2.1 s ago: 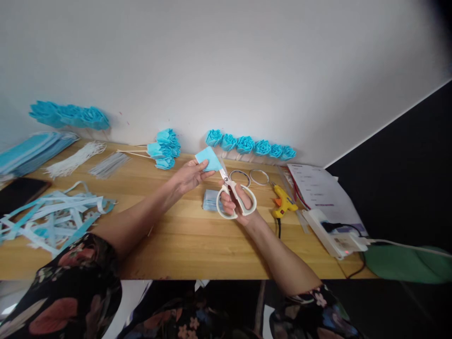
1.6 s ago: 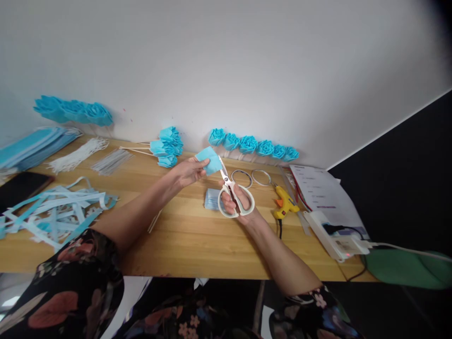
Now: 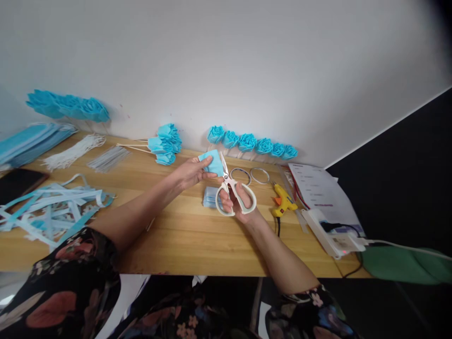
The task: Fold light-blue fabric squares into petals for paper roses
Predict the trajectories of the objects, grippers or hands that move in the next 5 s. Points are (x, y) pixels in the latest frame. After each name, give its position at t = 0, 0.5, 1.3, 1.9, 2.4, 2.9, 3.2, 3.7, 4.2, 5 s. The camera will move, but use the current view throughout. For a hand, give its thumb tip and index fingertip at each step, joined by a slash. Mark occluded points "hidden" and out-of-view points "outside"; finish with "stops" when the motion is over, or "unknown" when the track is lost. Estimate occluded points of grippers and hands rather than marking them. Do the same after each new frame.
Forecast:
white-handled scissors: (230, 185) (230, 186) (230, 185) (232, 184) (232, 185) (233, 185) (234, 185) (239, 183) (253, 180) (266, 196)
light-blue fabric piece: (213, 162) (212, 162) (213, 163) (215, 167) (214, 166) (218, 173) (219, 172) (215, 169) (208, 160) (219, 169)
left hand: (215, 157)/(218, 160) (215, 156)/(216, 161) (219, 158)/(219, 164) (221, 162)/(222, 167) (220, 161)/(221, 166) (225, 170)/(224, 174) (225, 169)/(224, 173) (222, 163)/(221, 168) (213, 151)/(210, 158) (224, 161)/(221, 168)
right hand: (237, 181)/(219, 182) (233, 181)/(218, 184) (237, 182)/(218, 180) (238, 182)/(222, 172) (236, 183)/(223, 169) (239, 182)/(222, 180) (240, 180)/(223, 178) (245, 181)/(230, 170) (251, 183)/(252, 176) (222, 170)/(225, 177)

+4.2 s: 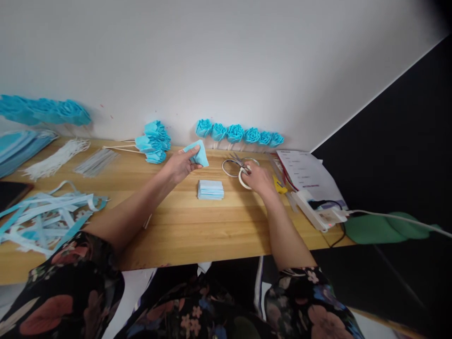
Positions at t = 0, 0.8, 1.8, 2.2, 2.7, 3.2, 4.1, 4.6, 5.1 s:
white-handled scissors: (244, 169) (255, 181) stops
light-blue fabric piece: (198, 153) (210, 161) (211, 167) (214, 171) stops
left hand: (202, 145)/(200, 151) (213, 153)/(211, 160) (210, 158)/(213, 167) (215, 168)/(210, 171) (214, 167)/(210, 170) (215, 168)/(211, 168) (212, 164)/(209, 170) (214, 158)/(213, 158) (213, 163)/(210, 167)
right hand: (243, 173)/(243, 165) (212, 162)/(216, 168) (227, 168)/(213, 166) (229, 162)/(222, 148) (219, 165)/(221, 168) (221, 165)/(220, 166) (223, 163)/(221, 165) (223, 163)/(221, 166) (222, 164)/(222, 161)

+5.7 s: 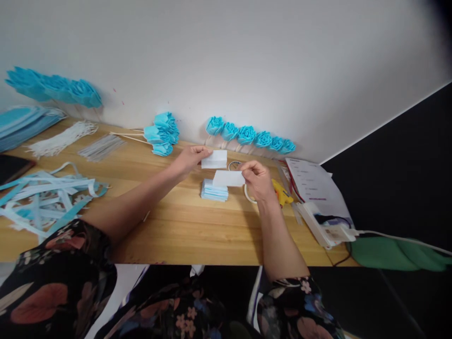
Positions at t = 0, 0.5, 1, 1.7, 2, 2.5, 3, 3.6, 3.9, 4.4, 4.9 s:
light-blue fabric piece: (215, 160) (219, 170) (222, 170) (221, 173) (225, 172) (252, 163) (218, 187) (214, 188) hidden hidden hidden
stack of light-blue fabric squares: (214, 191) (214, 191) (214, 191) (214, 191) (214, 191) (214, 191) (214, 191) (214, 191) (214, 191) (213, 194) (206, 181)
left hand: (216, 150)/(211, 157) (225, 162)/(221, 164) (226, 156)/(219, 168) (225, 167)/(220, 169) (225, 173)/(221, 174) (223, 190)/(225, 191) (213, 227)/(217, 211) (215, 217)/(219, 206) (214, 221)/(215, 211) (215, 216)/(214, 209) (205, 179)/(202, 175)
right hand: (239, 169)/(240, 169) (233, 164)/(231, 164) (234, 163)/(233, 163) (227, 166)/(225, 166) (233, 165)/(231, 166) (253, 156)/(250, 160) (219, 179)/(221, 182) (217, 181)/(218, 185) (214, 185)/(212, 179) (215, 193)/(217, 190) (206, 182)/(210, 177)

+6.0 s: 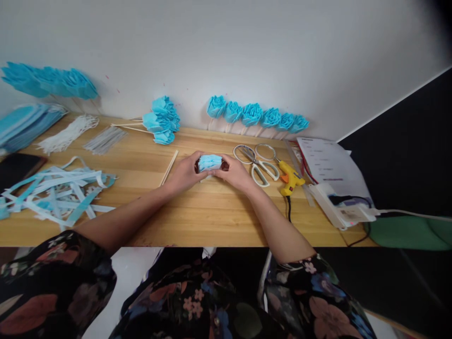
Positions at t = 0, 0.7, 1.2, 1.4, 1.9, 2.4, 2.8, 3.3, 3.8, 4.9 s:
stack of light-blue fabric squares: (210, 164) (209, 164) (206, 161) (202, 158) (204, 153) (206, 150) (203, 152) (200, 148) (200, 147) (204, 155)
left hand: (213, 171)/(208, 161) (210, 171)/(203, 165) (209, 170)/(204, 166) (210, 165)/(208, 160) (212, 172)/(210, 169) (216, 169)/(216, 165) (209, 160)/(210, 161) (206, 155)/(207, 156) (206, 155)/(207, 159) (207, 161)/(205, 162)
right hand: (210, 172)/(210, 160) (209, 172)/(211, 168) (211, 170)/(211, 169) (212, 165)/(215, 168) (217, 156)/(219, 159) (220, 157)/(220, 157) (214, 161)/(217, 151) (215, 160)/(217, 147) (218, 158)/(217, 162) (214, 163)/(215, 158)

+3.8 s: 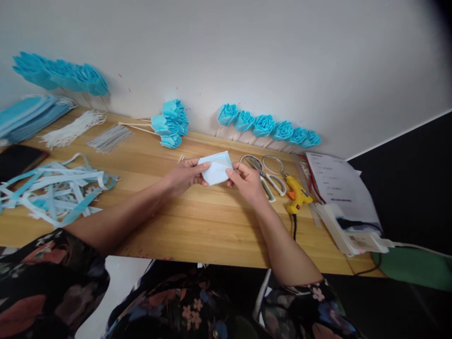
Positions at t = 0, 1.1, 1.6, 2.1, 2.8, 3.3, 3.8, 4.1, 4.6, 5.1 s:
stack of light-blue fabric squares: (216, 168) (218, 172) (220, 175) (220, 176) (217, 169) (219, 170) (215, 173) (214, 173) (213, 174) (209, 170)
left hand: (214, 164)/(214, 169) (214, 171)/(211, 171) (214, 181)/(209, 179) (214, 180)/(211, 178) (212, 168)/(210, 170) (211, 168)/(215, 164) (207, 165)/(211, 164) (207, 165)/(210, 165) (206, 164)/(208, 166) (213, 165)/(207, 151)
right hand: (226, 170)/(223, 172) (221, 174)/(222, 167) (219, 179)/(215, 167) (218, 179)/(214, 164) (224, 172)/(226, 171) (228, 171)/(226, 162) (228, 173)/(222, 170) (228, 174)/(221, 172) (227, 175)/(217, 174) (224, 177)/(210, 176)

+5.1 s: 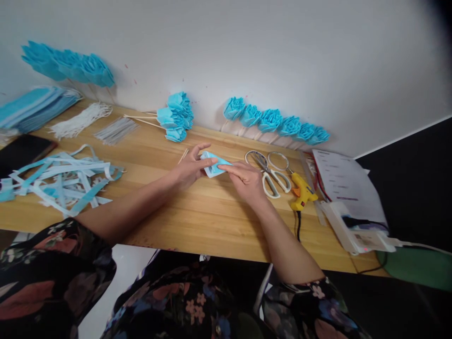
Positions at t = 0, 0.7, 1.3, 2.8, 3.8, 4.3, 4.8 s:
stack of light-blue fabric squares: (214, 164) (214, 173) (211, 167) (214, 165) (215, 165) (217, 171) (223, 171)
left hand: (218, 159)/(212, 145) (216, 169)/(220, 153) (214, 167)/(217, 144) (219, 165)/(220, 166) (222, 167)/(219, 165) (218, 166)/(222, 168) (226, 179)/(229, 166)
right hand: (229, 171)/(215, 170) (223, 176)/(214, 173) (219, 181)/(214, 168) (221, 177)/(217, 172) (222, 166)/(223, 162) (218, 170)/(215, 169) (224, 167)/(221, 167)

